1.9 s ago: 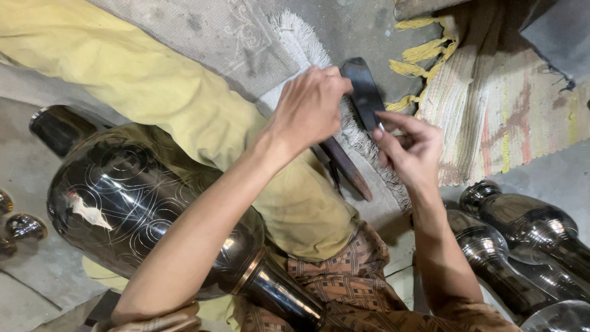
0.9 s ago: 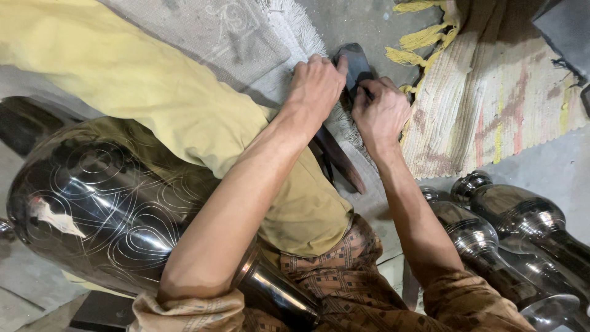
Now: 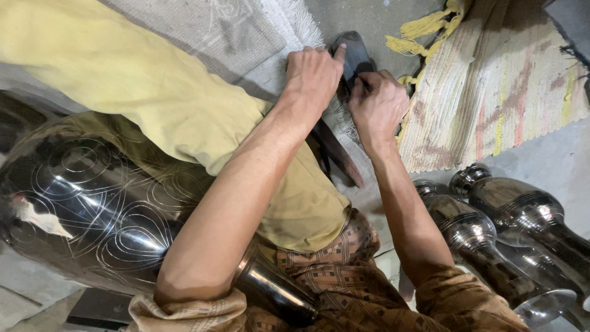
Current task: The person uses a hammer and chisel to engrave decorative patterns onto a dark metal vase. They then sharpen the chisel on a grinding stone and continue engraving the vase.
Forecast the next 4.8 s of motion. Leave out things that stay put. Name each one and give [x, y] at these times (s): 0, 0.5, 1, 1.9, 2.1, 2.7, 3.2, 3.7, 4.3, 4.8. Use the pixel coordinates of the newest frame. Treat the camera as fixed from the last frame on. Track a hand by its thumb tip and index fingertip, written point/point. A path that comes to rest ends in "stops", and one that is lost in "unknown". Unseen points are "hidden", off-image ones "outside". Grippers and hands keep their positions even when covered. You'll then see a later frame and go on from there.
small thin metal chisel: [366, 86] [366, 95] [362, 86] [361, 98] [354, 76] [365, 98] [360, 98] [355, 77] [361, 98] [360, 98]
left hand: [322, 73]/[340, 42] [329, 64]/[334, 45] [322, 71]/[337, 46] [321, 72]/[334, 52] [322, 72]/[335, 53] [317, 75]/[339, 51] [320, 73]/[336, 54] stops
right hand: [359, 85]/[362, 76] [363, 92]/[362, 85] [356, 87]/[358, 84] [351, 86]/[352, 82] [351, 80]/[352, 76] [353, 85]/[353, 80] [353, 91]/[353, 86] [353, 83]/[354, 78] [352, 86]/[352, 82] [353, 89]/[352, 85]

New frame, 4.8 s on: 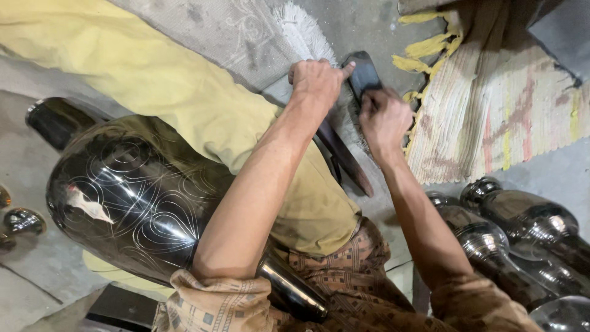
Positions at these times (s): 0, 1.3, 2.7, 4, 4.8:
small thin metal chisel: [373, 103] [369, 88] [375, 109] [371, 98] [369, 92]

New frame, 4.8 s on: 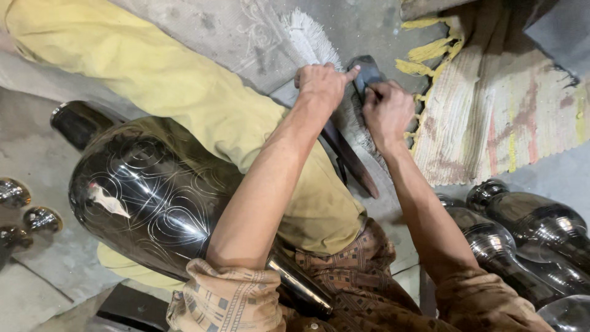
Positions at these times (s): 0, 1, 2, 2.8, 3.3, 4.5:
small thin metal chisel: [377, 95] [381, 115] [377, 98] [378, 105] [386, 94] [366, 151]
left hand: [334, 87]/[359, 70] [333, 88]/[359, 70] [336, 86]/[360, 69] [337, 88]/[362, 71] [339, 84]/[364, 65] [357, 146]/[369, 151]
right hand: [375, 100]/[372, 95] [372, 103]/[373, 98] [375, 101]/[374, 97] [377, 101]/[374, 98] [377, 82]/[378, 76] [385, 161]/[377, 148]

